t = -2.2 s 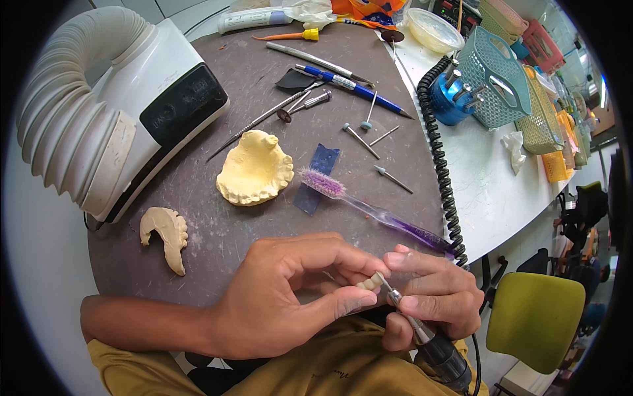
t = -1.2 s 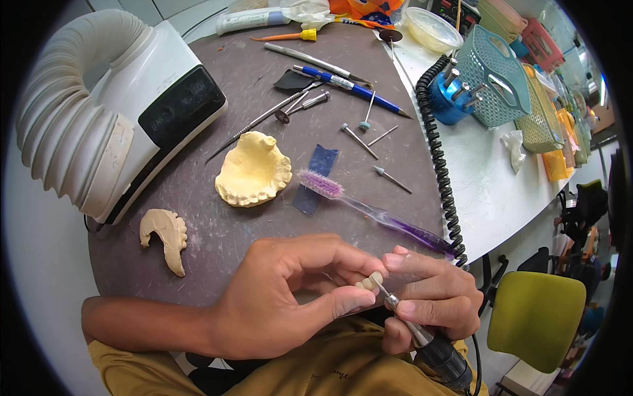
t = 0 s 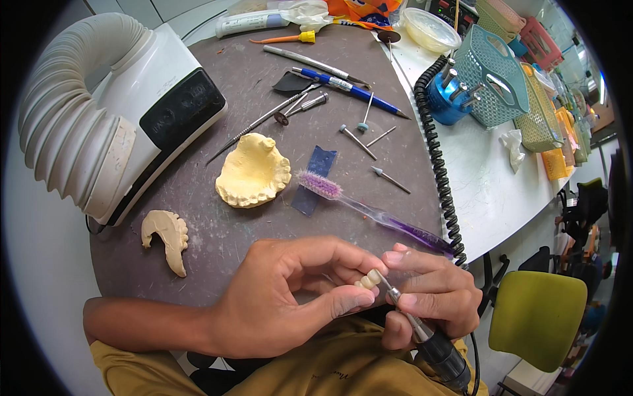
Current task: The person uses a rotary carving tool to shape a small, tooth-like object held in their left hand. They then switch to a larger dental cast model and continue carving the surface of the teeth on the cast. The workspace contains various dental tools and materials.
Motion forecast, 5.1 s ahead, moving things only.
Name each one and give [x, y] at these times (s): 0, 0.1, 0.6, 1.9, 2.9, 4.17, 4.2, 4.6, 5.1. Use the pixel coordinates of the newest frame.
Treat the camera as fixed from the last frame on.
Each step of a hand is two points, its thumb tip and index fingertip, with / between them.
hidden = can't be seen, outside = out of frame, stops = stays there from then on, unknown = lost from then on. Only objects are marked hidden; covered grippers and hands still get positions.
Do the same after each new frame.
black and silver rotary handpiece: [432, 345] [432, 346] [468, 310] [438, 314] [423, 350] stops
left hand: [361, 299]/[370, 270] [361, 299]/[370, 271] [363, 297]/[371, 276] [353, 282]/[351, 258] [353, 291]/[360, 255] [355, 293]/[361, 259] stops
right hand: [373, 322]/[404, 298] [373, 322]/[402, 298] [393, 290]/[419, 250] [363, 277]/[397, 253] [358, 317]/[398, 302] [358, 317]/[393, 303] stops

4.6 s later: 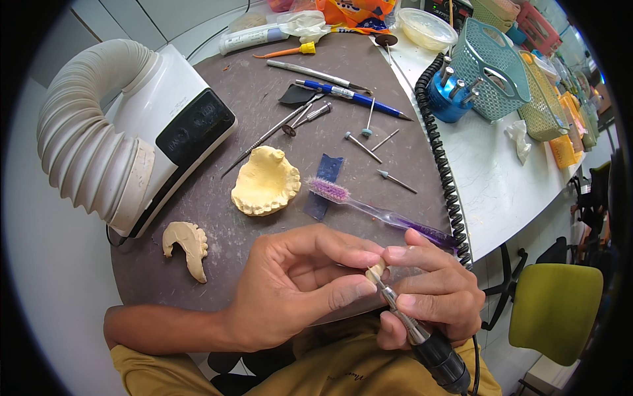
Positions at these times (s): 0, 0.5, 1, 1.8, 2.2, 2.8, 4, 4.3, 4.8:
black and silver rotary handpiece: [429, 346] [428, 345] [434, 345] [434, 345] [429, 348] [431, 345] [432, 345] [432, 346] [549, 269]
right hand: [370, 313]/[400, 296] [370, 316]/[400, 299] [372, 313]/[404, 296] [372, 314]/[402, 298] [367, 320]/[395, 301] [370, 315]/[398, 298] [373, 314]/[398, 301] [373, 314]/[398, 302] [512, 247]/[495, 241]

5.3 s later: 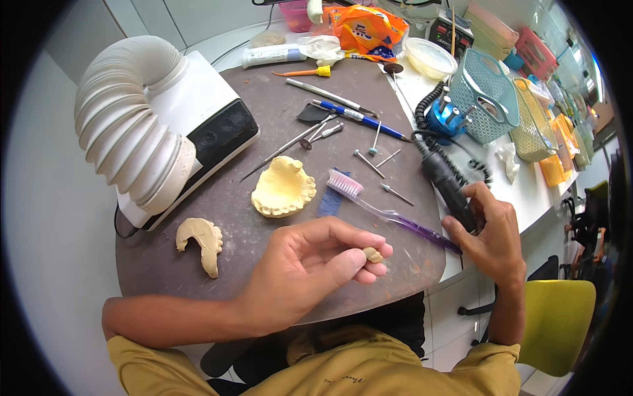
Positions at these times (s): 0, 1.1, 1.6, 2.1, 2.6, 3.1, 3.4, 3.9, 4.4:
small tooth-coloured dental bridge: [372, 255] hidden hidden [377, 200] [368, 224] [361, 216] [363, 218] [360, 220] [357, 221]
black and silver rotary handpiece: [451, 194] [457, 211] stops
yellow full-arch dental cast: [283, 188] [295, 191] [296, 183] [339, 227] [345, 232] [341, 226] stops
left hand: [361, 258]/[375, 241] [313, 222]/[313, 183] [295, 204]/[296, 166] [346, 248]/[337, 184] [354, 261]/[341, 187] [345, 255]/[336, 196] [348, 258]/[345, 205] [349, 260]/[346, 213] [347, 258]/[352, 216]
right hand: [452, 222]/[465, 204] [388, 147]/[368, 135] [382, 153]/[368, 141] [388, 199]/[381, 186] [386, 224]/[377, 213] [379, 241]/[382, 196] [377, 239]/[379, 197] [378, 242]/[376, 203] [376, 235]/[377, 194]

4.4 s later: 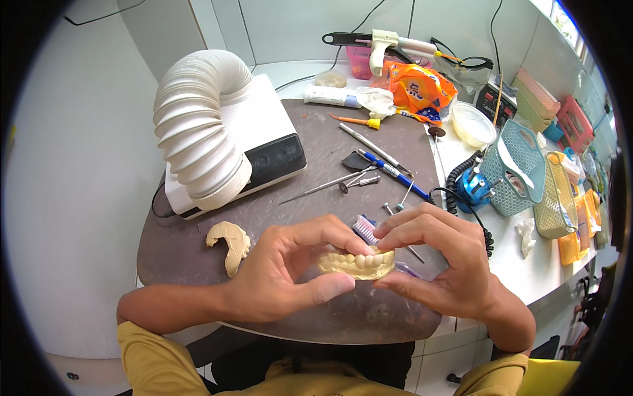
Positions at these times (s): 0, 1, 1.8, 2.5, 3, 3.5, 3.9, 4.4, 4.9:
small tooth-coloured dental bridge: [369, 261] [363, 257] [369, 258] hidden hidden [359, 313] [365, 307] [355, 303] [361, 310]
black and silver rotary handpiece: [460, 273] [460, 273] [460, 273] [460, 273] [467, 265] [508, 364] [451, 364] [426, 373] [426, 376]
yellow full-arch dental cast: [356, 264] [360, 263] [363, 264] [351, 273] [359, 317] [354, 320] [349, 310] stops
left hand: [353, 289]/[366, 256] [347, 284]/[373, 250] [352, 286]/[367, 246] [331, 288]/[343, 263] [345, 319]/[354, 311] [340, 335]/[341, 282] [348, 332]/[339, 280] [320, 313]/[344, 276] [323, 321]/[341, 282]
right hand: [383, 278]/[391, 243] [383, 282]/[392, 257] [386, 283]/[393, 255] [532, 217]/[524, 230] [453, 285]/[464, 285] [450, 348]/[450, 333] [379, 329]/[402, 306] [359, 327]/[395, 310] [358, 326]/[396, 311]

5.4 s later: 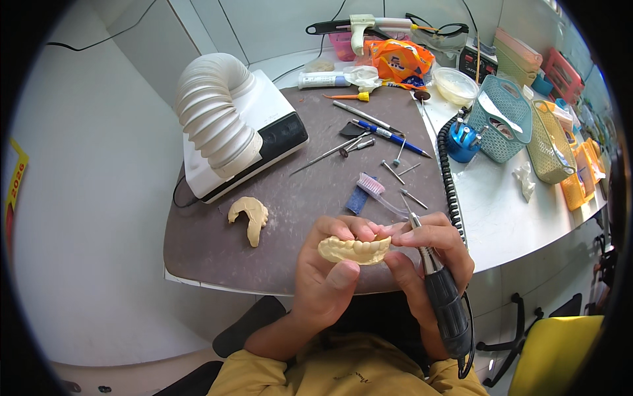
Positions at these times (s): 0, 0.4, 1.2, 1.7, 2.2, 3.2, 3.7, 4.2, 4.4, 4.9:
small tooth-coloured dental bridge: [374, 247] [376, 252] [374, 255] [360, 241] [375, 261] [380, 259] stops
black and silver rotary handpiece: [442, 290] [445, 288] [445, 291] [437, 294] [444, 316] [438, 308] stops
yellow full-arch dental cast: [354, 250] [355, 256] [359, 255] [360, 239] [343, 253] [351, 263] [350, 261] stops
left hand: [356, 271]/[348, 235] [371, 275]/[351, 243] [380, 276]/[360, 241] [370, 263]/[340, 208] [377, 284]/[325, 258] [379, 283]/[314, 270] [379, 282]/[309, 268] [380, 283]/[306, 266] stops
right hand: [380, 259]/[404, 236] [389, 257]/[406, 238] [385, 265]/[410, 236] [379, 263]/[407, 240] [395, 288]/[408, 265] [385, 305]/[408, 277] [384, 304]/[406, 277] [385, 303]/[405, 276] stops

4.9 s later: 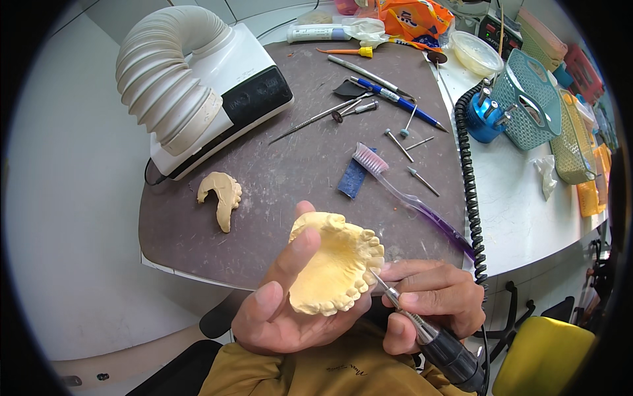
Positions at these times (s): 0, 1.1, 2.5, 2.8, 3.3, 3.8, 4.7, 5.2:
yellow full-arch dental cast: [335, 263] [335, 273] [334, 262] [334, 261] [334, 262] [332, 264] [341, 243] [346, 242]
left hand: [374, 291]/[264, 283] [377, 294]/[258, 290] [394, 281]/[241, 291] [388, 275]/[245, 285] [387, 283]/[245, 284] [402, 295]/[244, 289] [373, 276]/[337, 244] [374, 276]/[349, 258]
right hand: [380, 322]/[408, 294] [379, 324]/[406, 295] [371, 325]/[401, 295] [370, 322]/[403, 294] [372, 320]/[402, 294] [379, 324]/[405, 294] [389, 328]/[422, 296] [381, 305]/[417, 289]

